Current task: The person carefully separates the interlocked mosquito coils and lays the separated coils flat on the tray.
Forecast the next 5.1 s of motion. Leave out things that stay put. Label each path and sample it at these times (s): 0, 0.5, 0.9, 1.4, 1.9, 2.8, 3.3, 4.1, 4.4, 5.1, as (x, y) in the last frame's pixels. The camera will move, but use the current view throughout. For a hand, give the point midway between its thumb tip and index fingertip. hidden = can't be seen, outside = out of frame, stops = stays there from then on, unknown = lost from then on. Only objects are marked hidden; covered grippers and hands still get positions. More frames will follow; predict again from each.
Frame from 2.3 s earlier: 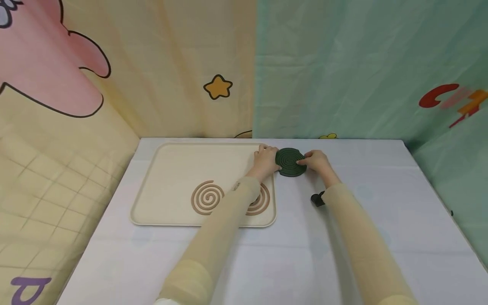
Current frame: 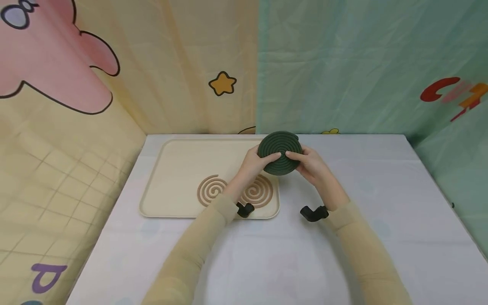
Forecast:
green mosquito coil: (280, 153) (270, 161) (266, 179) (258, 179) (260, 189) (262, 193) (259, 192) (264, 201) (261, 197) (260, 194)
green mosquito coil: (281, 153) (271, 161) (267, 179) (259, 179) (262, 189) (263, 193) (261, 192) (266, 201) (263, 197) (261, 194)
left hand: (277, 148) (268, 159) (265, 175) (255, 176) (257, 185) (258, 183) (258, 185) (263, 194) (260, 188) (258, 187)
right hand: (285, 148) (276, 159) (280, 165) (278, 178) (279, 185) (279, 190) (277, 187) stops

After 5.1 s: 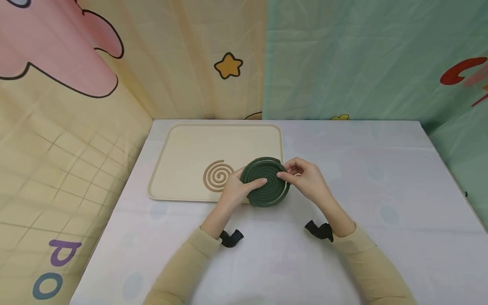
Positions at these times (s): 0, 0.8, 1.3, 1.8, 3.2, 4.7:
left hand: (263, 174) (262, 177) (261, 174) (262, 186) (262, 184) (258, 185)
right hand: (280, 174) (279, 175) (277, 176) (277, 187) (276, 180) (275, 187)

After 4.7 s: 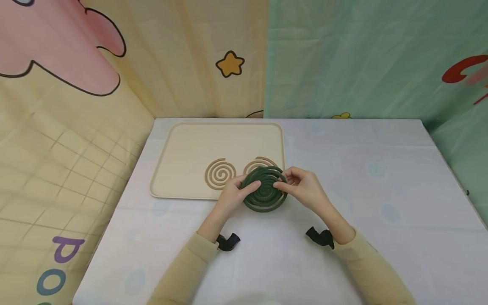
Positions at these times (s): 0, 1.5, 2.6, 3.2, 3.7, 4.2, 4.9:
green mosquito coil: (264, 188) (264, 188) (267, 191) (268, 194) (267, 191) (268, 194) (265, 206)
green mosquito coil: (266, 188) (268, 188) (269, 191) (270, 193) (270, 190) (272, 193) (269, 204)
right hand: (277, 185) (278, 188) (278, 186) (274, 188) (275, 186) (274, 187) (267, 200)

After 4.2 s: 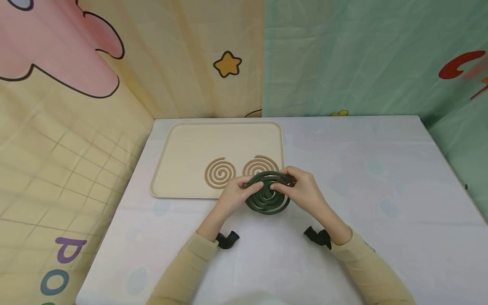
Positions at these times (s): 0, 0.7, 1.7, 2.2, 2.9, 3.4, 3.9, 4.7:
green mosquito coil: (267, 192) (264, 204) (263, 178) (266, 185) (264, 181) (262, 191) stops
green mosquito coil: (270, 191) (267, 202) (268, 180) (269, 193) (269, 190) (267, 201) (270, 199) (268, 195)
left hand: (262, 185) (263, 187) (252, 172) (258, 177) (251, 176) (257, 178) stops
right hand: (272, 185) (265, 198) (274, 183) (274, 192) (278, 189) (276, 197) (278, 192) (276, 191)

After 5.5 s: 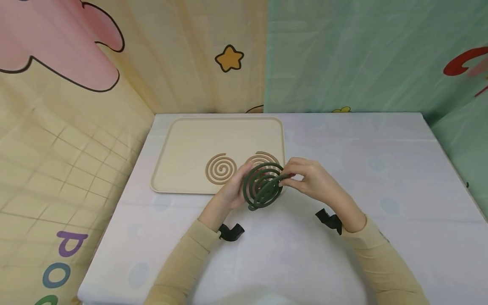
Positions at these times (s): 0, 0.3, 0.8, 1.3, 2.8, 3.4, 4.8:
green mosquito coil: (263, 184) (263, 186) (261, 185) (261, 184) (260, 180) (262, 179) (263, 172)
green mosquito coil: (269, 189) (269, 191) (268, 189) (267, 189) (266, 181) (268, 178) (269, 172)
left hand: (259, 168) (260, 170) (258, 170) (257, 169) (251, 167) (250, 165) (249, 163)
right hand: (279, 184) (279, 185) (278, 184) (278, 183) (277, 181) (278, 177) (276, 170)

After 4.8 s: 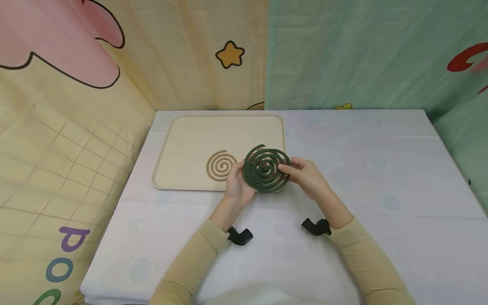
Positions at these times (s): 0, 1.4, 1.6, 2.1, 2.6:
green mosquito coil: (263, 169) (257, 164) (256, 164) (248, 161) (237, 157)
green mosquito coil: (270, 169) (272, 162) (276, 159) (284, 158) (284, 152)
left hand: (249, 160) (242, 161) (241, 160) (233, 155) (222, 148)
right hand: (276, 167) (278, 162) (282, 158) (288, 150) (286, 144)

